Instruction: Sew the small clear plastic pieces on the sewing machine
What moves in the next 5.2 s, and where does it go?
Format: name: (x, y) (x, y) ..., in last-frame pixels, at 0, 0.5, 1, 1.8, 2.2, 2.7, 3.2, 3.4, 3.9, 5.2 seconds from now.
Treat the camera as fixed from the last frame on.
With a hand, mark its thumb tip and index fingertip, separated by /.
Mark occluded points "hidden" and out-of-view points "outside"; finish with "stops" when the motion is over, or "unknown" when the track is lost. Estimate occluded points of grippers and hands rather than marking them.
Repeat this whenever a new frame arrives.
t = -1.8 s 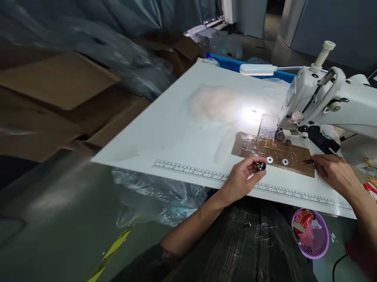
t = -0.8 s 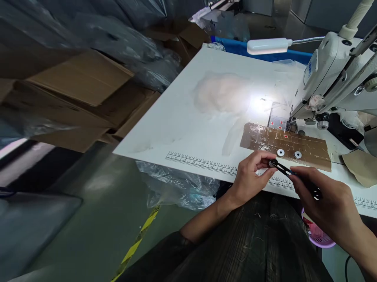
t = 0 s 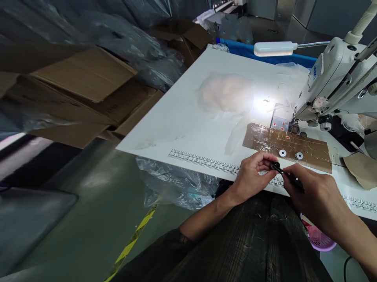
metal bobbin case: (275, 165) (275, 164) (276, 165) (277, 167) (275, 165) (270, 156) (270, 157) (270, 158) (277, 163) (283, 172)
blue thread snips: (291, 178) (294, 183) (325, 171) (321, 175) stops
left hand: (278, 171)/(277, 161) (281, 170)/(277, 161) (281, 170)/(277, 161) (271, 170)/(279, 166) (279, 167)/(278, 161) (276, 161)/(275, 150) (278, 160)/(280, 154) (276, 161)/(276, 154) (284, 165)/(277, 161) (288, 172)/(281, 165)
right hand: (287, 174)/(284, 180) (294, 183)/(292, 185) (318, 171)/(315, 166) (277, 172)/(273, 171) (290, 198)/(285, 207) (281, 153)/(281, 149) (276, 168)/(271, 156) (275, 170)/(270, 155) (278, 178)/(276, 165) (331, 165)/(322, 167)

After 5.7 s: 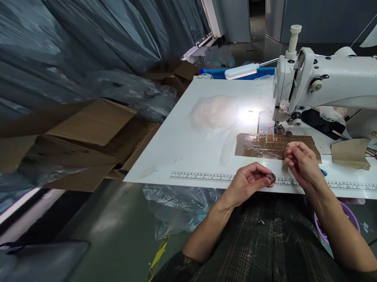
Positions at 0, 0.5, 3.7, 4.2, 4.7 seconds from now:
metal bobbin case: (271, 179) (263, 173) hidden hidden hidden
blue thread snips: (323, 172) (323, 172) (318, 168) (318, 164) (326, 169)
left hand: (276, 182)/(270, 176) (268, 176)/(264, 168) unknown
right hand: (285, 143)/(290, 147) (317, 148)/(314, 146) (321, 168)/(316, 161) (318, 169)/(309, 162) (302, 157)/(301, 152)

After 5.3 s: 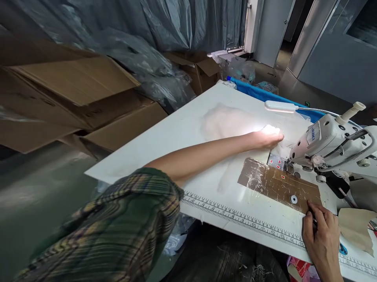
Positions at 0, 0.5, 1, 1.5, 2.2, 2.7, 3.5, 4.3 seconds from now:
silver bobbin: (294, 199) (294, 199) (294, 199) (334, 187) outside hidden hidden hidden
small clear plastic piece: (282, 148) (280, 152) (279, 151) (277, 155) (279, 149) stops
left hand: (272, 141)/(276, 143) (274, 145)/(276, 145) (267, 143)/(273, 141) (271, 146)/(273, 139) (275, 158)/(276, 155) (274, 160)/(276, 155) (272, 157)/(275, 159) (272, 157)/(274, 160)
right hand: (309, 213)/(306, 203) (308, 213)/(306, 203) (308, 214)/(306, 203) (287, 202)/(287, 188) outside outside outside outside

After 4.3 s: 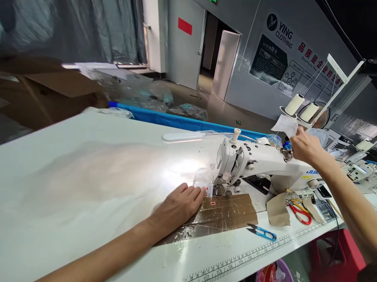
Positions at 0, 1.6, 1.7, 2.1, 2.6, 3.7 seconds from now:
blue thread snips: (262, 232) (262, 232) (262, 232) (262, 232) (262, 232) (307, 167)
left hand: (192, 190)/(199, 192) (205, 193)/(194, 201) (202, 190)/(196, 197) (222, 204)/(234, 199) (283, 187)/(285, 189) (297, 194)/(290, 198)
right hand: (295, 151)/(291, 152) (295, 152)/(292, 153) (292, 153)/(289, 157) (287, 170)/(286, 174) (283, 206)/(274, 203) (305, 156)/(299, 175)

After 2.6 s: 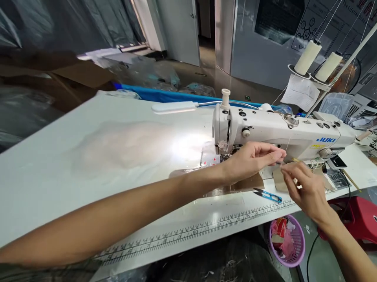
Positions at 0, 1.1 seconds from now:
blue thread snips: (268, 195) (313, 132)
left hand: (283, 153)/(287, 156) (301, 162)/(295, 166)
right hand: (285, 172)/(277, 170) (313, 119)/(307, 142)

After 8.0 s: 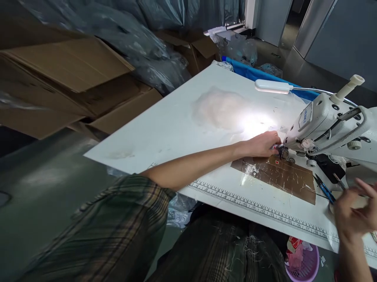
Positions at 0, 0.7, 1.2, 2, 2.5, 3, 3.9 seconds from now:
small clear plastic piece: (279, 139) (278, 137) (280, 138) (273, 144) (276, 140) (277, 138) (278, 137)
left hand: (277, 152)/(277, 151) (269, 139)/(269, 143) (279, 129)/(277, 131) (263, 151)/(258, 151) (272, 158)/(272, 161) (274, 157)/(271, 152) (273, 153)/(273, 154)
right hand: (344, 185)/(348, 170) (312, 168)/(305, 170) (299, 171)/(292, 171) (296, 173)/(288, 173) (279, 173)/(273, 162) (279, 168)/(275, 159) (295, 166)/(288, 163)

